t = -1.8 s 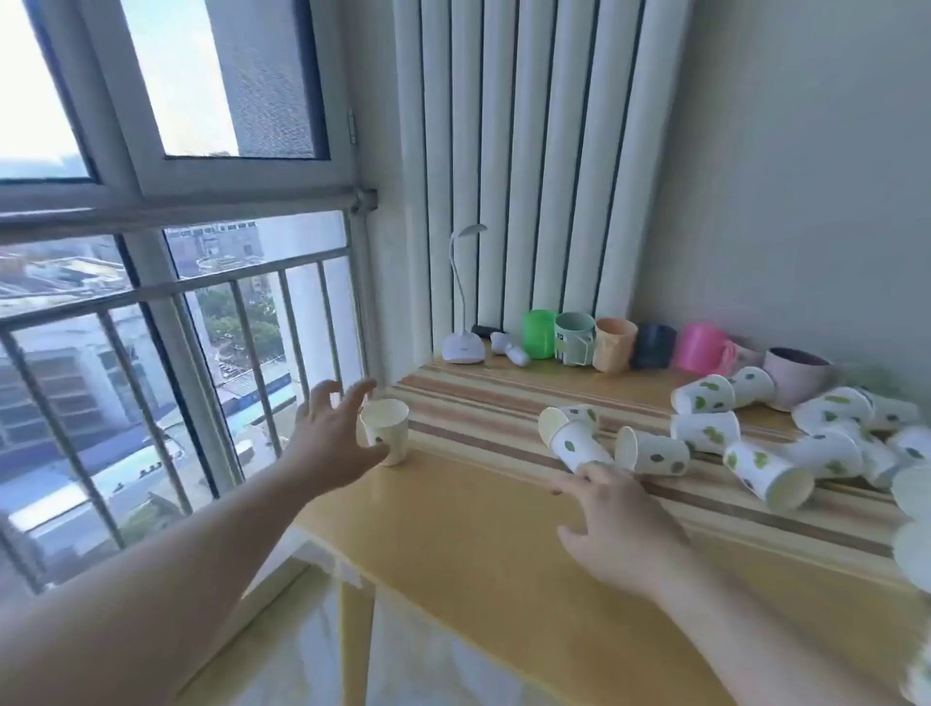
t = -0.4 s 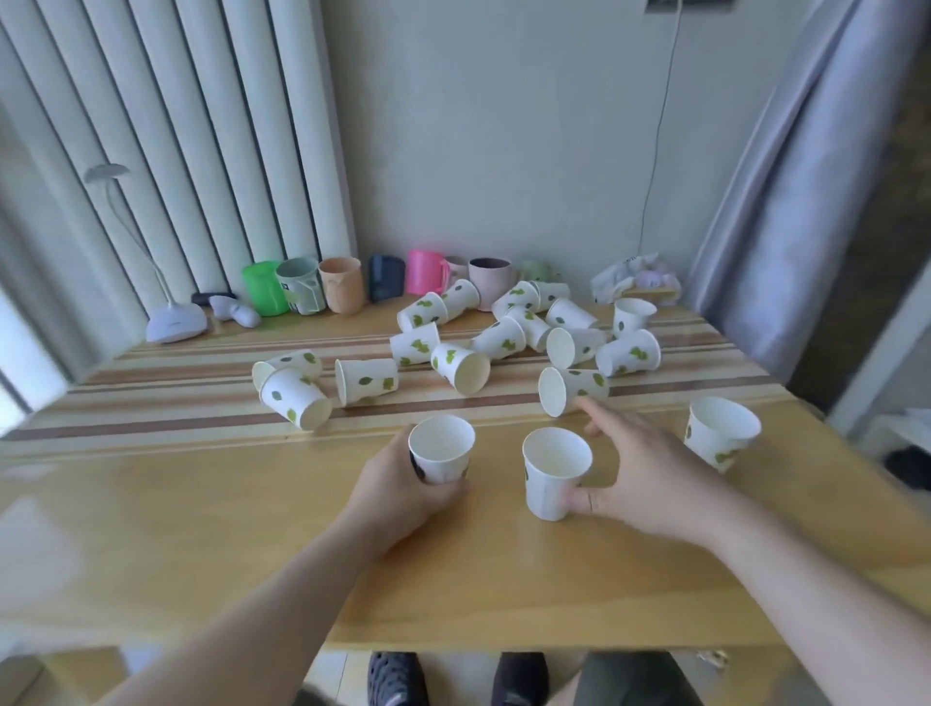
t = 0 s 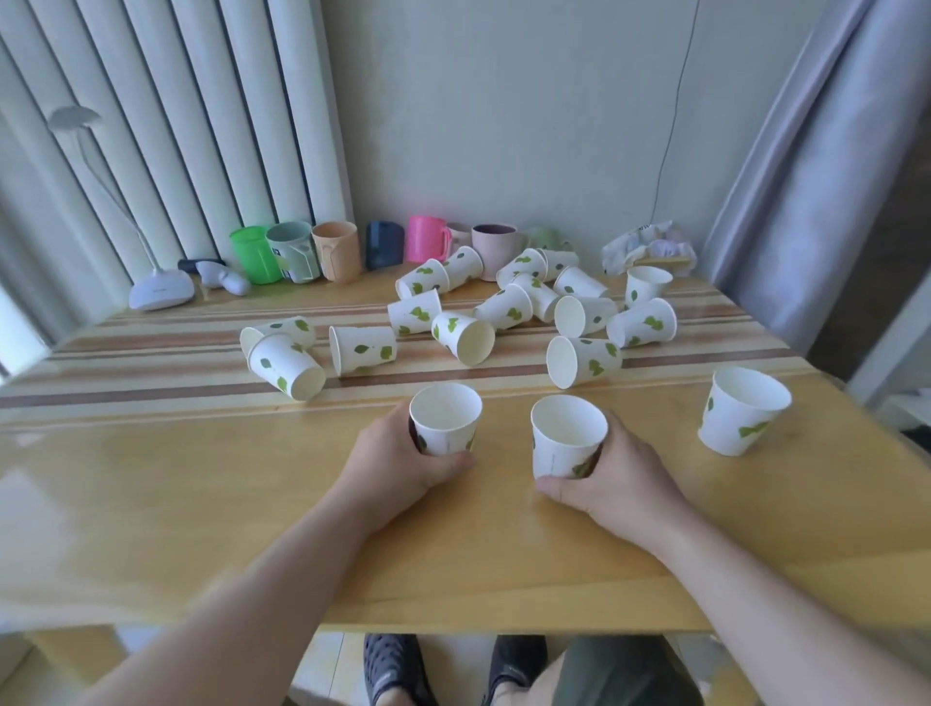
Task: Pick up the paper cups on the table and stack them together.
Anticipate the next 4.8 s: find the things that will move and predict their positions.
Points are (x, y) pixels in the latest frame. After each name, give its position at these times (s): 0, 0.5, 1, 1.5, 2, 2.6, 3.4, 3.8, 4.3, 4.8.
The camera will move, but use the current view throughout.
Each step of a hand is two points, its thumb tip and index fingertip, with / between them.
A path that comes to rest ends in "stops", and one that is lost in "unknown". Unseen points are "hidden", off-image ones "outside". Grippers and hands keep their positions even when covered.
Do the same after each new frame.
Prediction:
white leaf-print paper cup: (445, 421) (446, 435) (448, 436) (512, 404) (518, 416) (511, 418) (454, 398) (455, 395) (451, 393) (446, 394)
white leaf-print paper cup: (564, 438) (469, 364) (450, 404) (517, 374) (523, 385) hidden hidden hidden hidden hidden
white leaf-print paper cup: (740, 410) (740, 410) (740, 410) (740, 410) (697, 376) (536, 364) (453, 362) (454, 362) hidden hidden
white leaf-print paper cup: (582, 361) (582, 361) (582, 361) (582, 361) (582, 361) (582, 361) (571, 358) (592, 347) (490, 290) (454, 353)
left hand: (470, 461)/(446, 414) (475, 468)/(455, 423) (476, 459)/(449, 425) (551, 433)/(516, 401) (549, 440)/(517, 402) (547, 440)/(520, 396) (471, 423)/(444, 399) (473, 419)/(448, 392) (468, 416)/(445, 387) (464, 413)/(440, 390)
right hand: (537, 484)/(565, 423) (441, 413)/(465, 360) (518, 457)/(525, 385) (748, 451)/(799, 411) (663, 393)/(697, 360) (509, 395)/(532, 349) (588, 388)/(582, 337) (588, 387)/(602, 360) (458, 334)/(465, 309) (469, 393)/(472, 341)

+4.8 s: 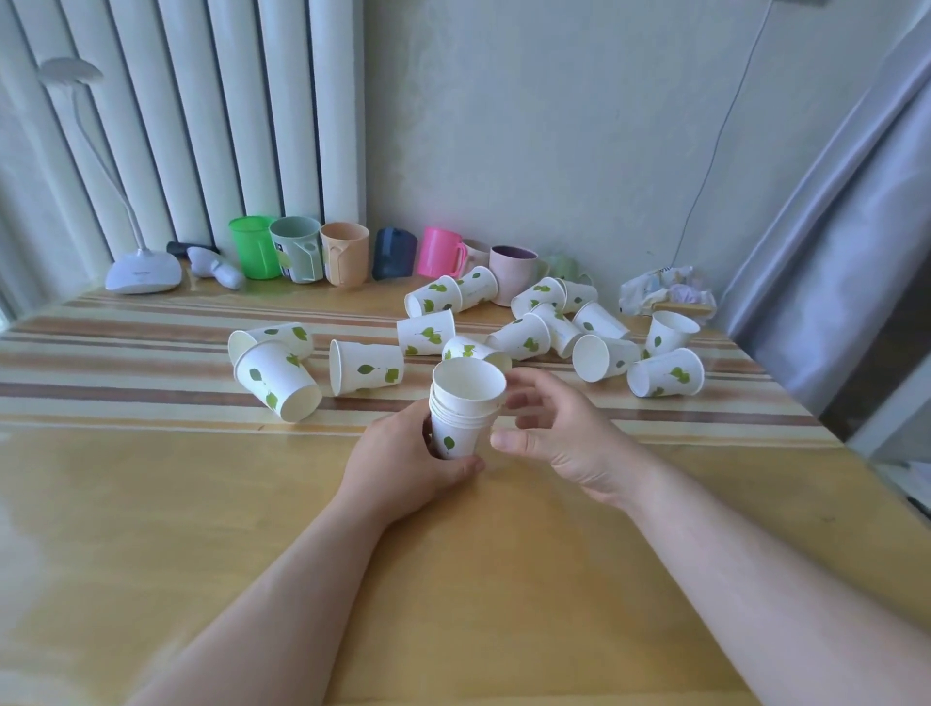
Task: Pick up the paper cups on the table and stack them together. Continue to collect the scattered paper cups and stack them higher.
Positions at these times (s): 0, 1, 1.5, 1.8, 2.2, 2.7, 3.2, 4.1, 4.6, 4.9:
white leaf-print paper cup: (458, 434) (457, 437) (455, 444) (456, 443) (469, 435) (469, 435) (468, 442) (366, 459) stops
white leaf-print paper cup: (474, 351) (578, 356) (485, 363) (463, 385) (473, 388) (471, 388) hidden hidden hidden hidden
white leaf-print paper cup: (666, 374) (666, 374) (666, 374) (666, 374) (666, 374) (659, 391) (534, 342) (371, 399) (377, 401) (369, 401)
left hand: (478, 459)/(452, 428) (477, 464)/(451, 414) (480, 474)/(455, 417) (480, 473)/(454, 422) (490, 467)/(459, 427) (492, 466)/(463, 432) (492, 472)/(462, 439) (383, 491)/(360, 457) (380, 487)/(361, 451) (380, 488)/(358, 458)
right hand: (494, 442)/(496, 378) (574, 371)/(577, 341) (457, 378)/(483, 341) (473, 412)/(500, 345) (668, 393)/(691, 392) (676, 368)/(670, 379) (543, 322)/(570, 307) (469, 408)/(471, 362) (361, 390)/(368, 359) (383, 388)/(387, 381)

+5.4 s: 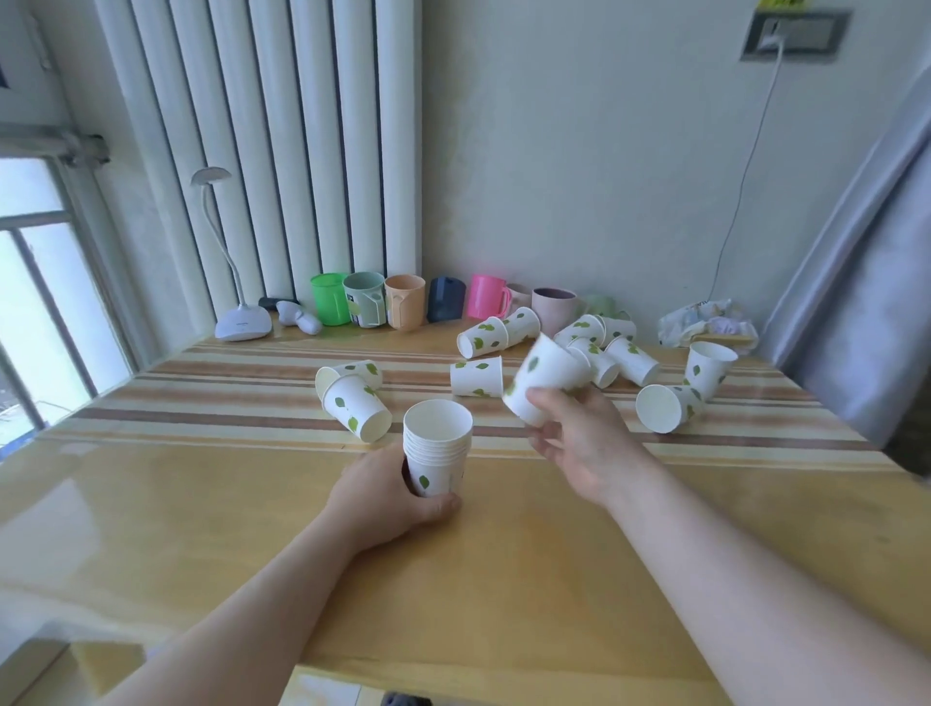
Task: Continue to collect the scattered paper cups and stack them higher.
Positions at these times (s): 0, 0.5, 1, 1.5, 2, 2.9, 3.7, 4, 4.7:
white leaf-print paper cup: (435, 472) (432, 477) (485, 470) (485, 476) (479, 476) (388, 475) (332, 479) stops
white leaf-print paper cup: (544, 380) (440, 412) (488, 416) (487, 422) hidden hidden hidden hidden hidden
white leaf-print paper cup: (668, 408) (668, 408) (668, 408) (696, 416) (582, 363) (381, 415) (314, 415) hidden hidden
white leaf-print paper cup: (356, 408) (356, 408) (356, 408) (356, 408) (356, 408) (356, 408) (380, 422) (396, 380) (313, 390)
left hand: (457, 499)/(429, 475) (462, 505)/(431, 468) (511, 502)/(473, 479) (509, 500)/(478, 484) (502, 512)/(475, 487) (410, 504)/(381, 482) (357, 502)/(323, 490) (355, 503)/(322, 491) (355, 497)/(325, 483)
right hand: (522, 395)/(530, 377) (455, 450)/(473, 397) (724, 459)/(726, 407) (700, 438)/(688, 412) (539, 373)/(547, 358) (478, 472)/(454, 403) (360, 450)/(368, 434) (392, 420)/(395, 382) (313, 433)/(318, 383)

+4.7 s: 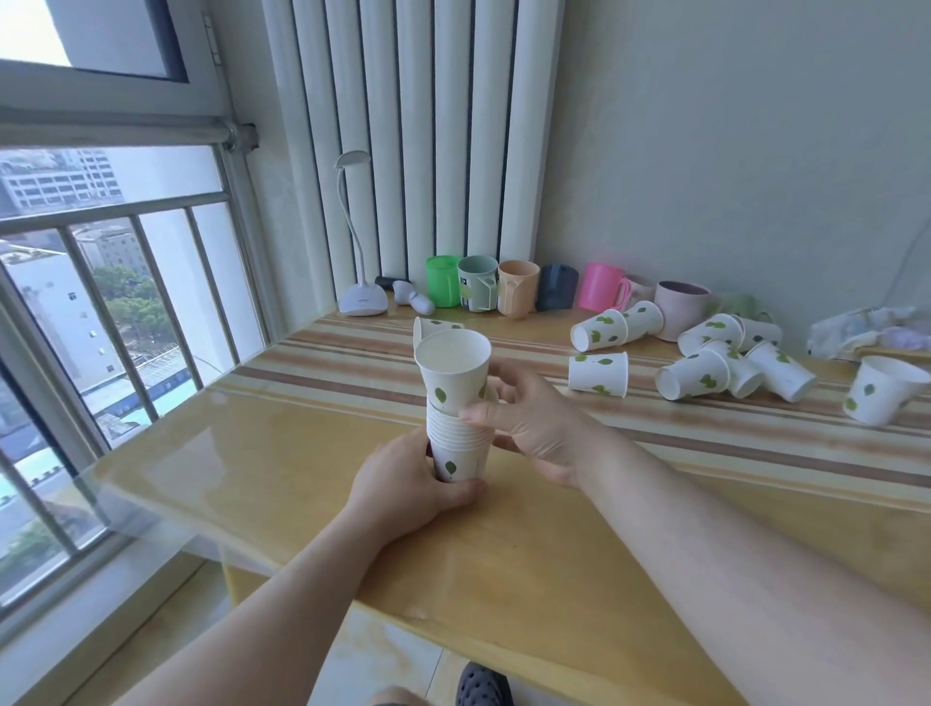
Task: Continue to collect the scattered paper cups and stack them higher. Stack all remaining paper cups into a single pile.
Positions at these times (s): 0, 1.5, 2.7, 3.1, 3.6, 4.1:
white leaf-print paper cup: (458, 461) (442, 442) (609, 477) stops
white leaf-print paper cup: (435, 329) (500, 367) (633, 398) (622, 410) (625, 408) (615, 412)
white leaf-print paper cup: (598, 373) (598, 373) (598, 373) (598, 373) (643, 377) (659, 429)
left hand: (482, 482)/(453, 464) (467, 461)/(430, 457) (641, 505)/(596, 483) stops
right hand: (456, 415)/(455, 366) (489, 398)/(504, 364) (631, 441)/(626, 381) (608, 410)/(642, 351) (640, 387)/(657, 354) (638, 409)/(628, 401)

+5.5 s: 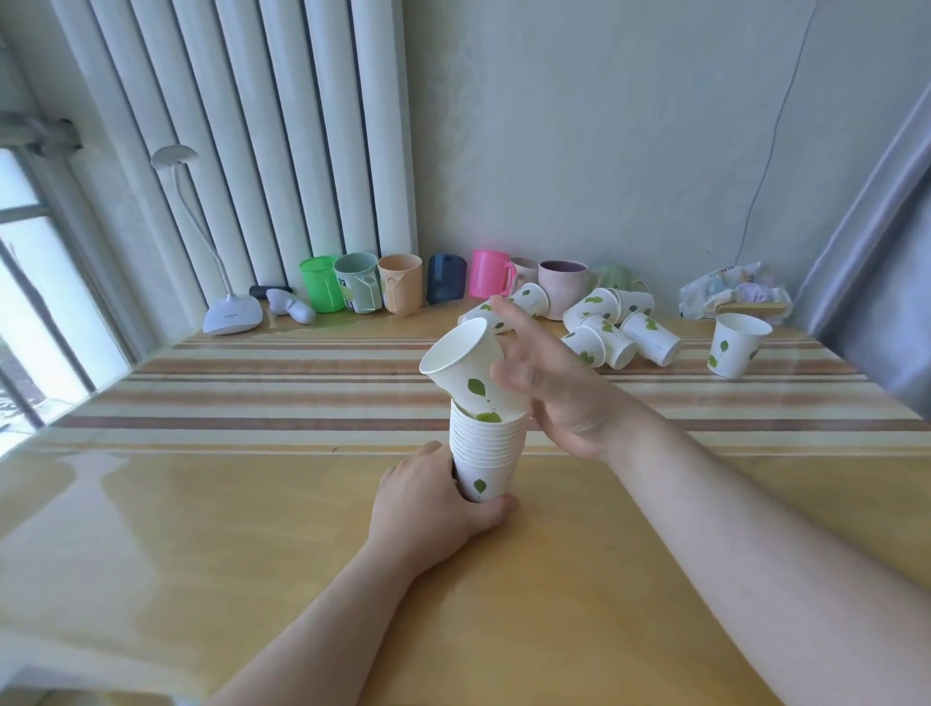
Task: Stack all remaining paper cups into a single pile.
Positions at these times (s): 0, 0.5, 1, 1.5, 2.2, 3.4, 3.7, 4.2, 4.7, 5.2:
white leaf-print paper cup: (484, 477) (482, 480) (476, 467) (475, 463) (475, 462) (477, 458) (478, 458) (479, 459) (477, 462) (495, 436)
white leaf-print paper cup: (474, 371) (488, 390) (479, 388) (475, 383) hidden hidden hidden hidden hidden hidden
white leaf-print paper cup: (582, 346) (582, 346) (564, 358) (514, 349) (475, 345) (481, 373) (481, 373) hidden hidden hidden
white leaf-print paper cup: (614, 344) (614, 344) (614, 344) (614, 344) (614, 344) (570, 359) (570, 360) (590, 316) (496, 343) (500, 357)
left hand: (513, 499)/(470, 485) (516, 501)/(474, 485) (503, 480)/(452, 454) (501, 476)/(456, 446) (500, 474)/(455, 445) (499, 471)/(453, 448) (499, 469)/(454, 442) (498, 472)/(454, 451) (501, 475)/(456, 454) (512, 458)/(488, 419)
right hand: (484, 368)/(485, 304) (488, 428)/(509, 340) (568, 332)/(592, 371) (543, 361)/(581, 347) (467, 362)/(484, 337) (571, 379)/(578, 340) (562, 388)/(595, 343) (548, 331)/(561, 323) (462, 389)/(477, 352) (622, 390)/(630, 350)

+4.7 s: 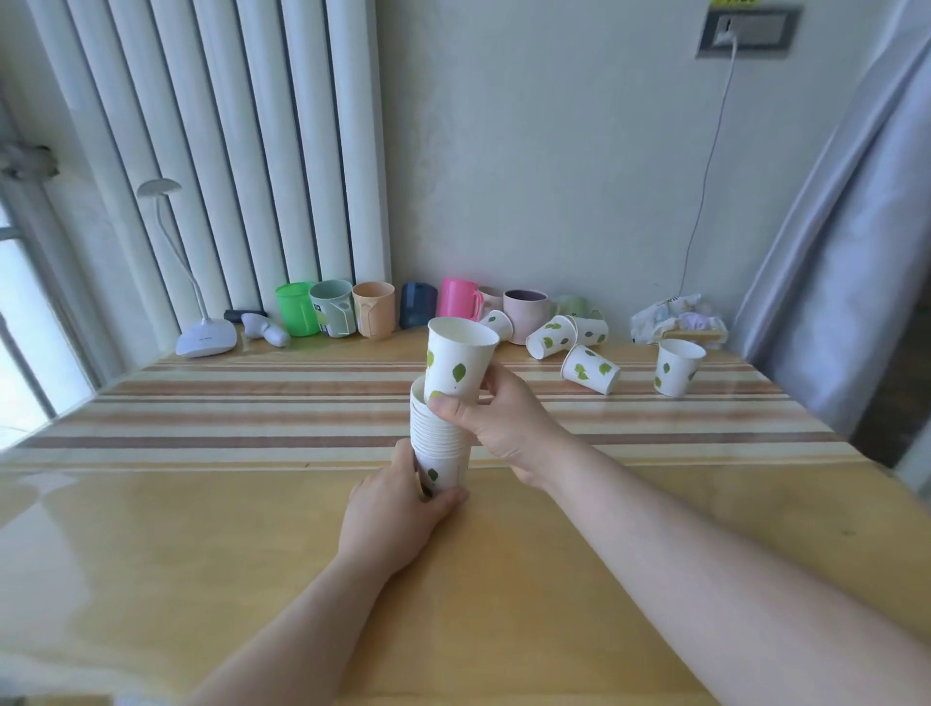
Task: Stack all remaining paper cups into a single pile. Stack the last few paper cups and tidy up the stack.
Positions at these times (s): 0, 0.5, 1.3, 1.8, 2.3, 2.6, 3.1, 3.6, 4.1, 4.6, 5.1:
white leaf-print paper cup: (441, 473) (459, 449) (470, 433) stops
white leaf-print paper cup: (589, 368) (589, 368) (574, 348) (484, 319) (473, 350) (475, 357) (474, 358) hidden hidden hidden hidden
white leaf-print paper cup: (676, 367) (676, 367) (676, 367) (676, 367) (676, 367) (676, 367) (634, 367) (502, 307) (475, 350) (473, 362) (472, 360)
white leaf-print paper cup: (551, 338) (551, 338) (551, 338) (551, 338) (551, 338) (551, 338) (551, 338) (551, 338) (551, 338) (550, 333) (511, 347)
white leaf-print paper cup: (589, 330) (589, 330) (589, 330) (589, 330) (589, 330) (589, 330) (589, 330) (589, 330) (589, 330) (589, 330) (548, 335)
left hand: (463, 484)/(422, 466) (474, 469)/(452, 434) (489, 451)/(458, 425) (487, 453)/(460, 428) (487, 454)/(461, 427) (490, 452)/(464, 426) (491, 453)/(465, 428) (492, 455)/(464, 429) (489, 451)/(462, 429) (491, 449)/(466, 425) (497, 447)/(471, 418)
right hand: (426, 404)/(441, 371) (575, 407)/(583, 371) (555, 366)/(569, 355) (464, 350)/(485, 329) (487, 406)/(499, 359) (664, 387)/(700, 370) (615, 381)/(636, 368) (485, 320)/(493, 304) (477, 383)/(482, 339) (540, 337)/(568, 318) (557, 331)/(563, 349)

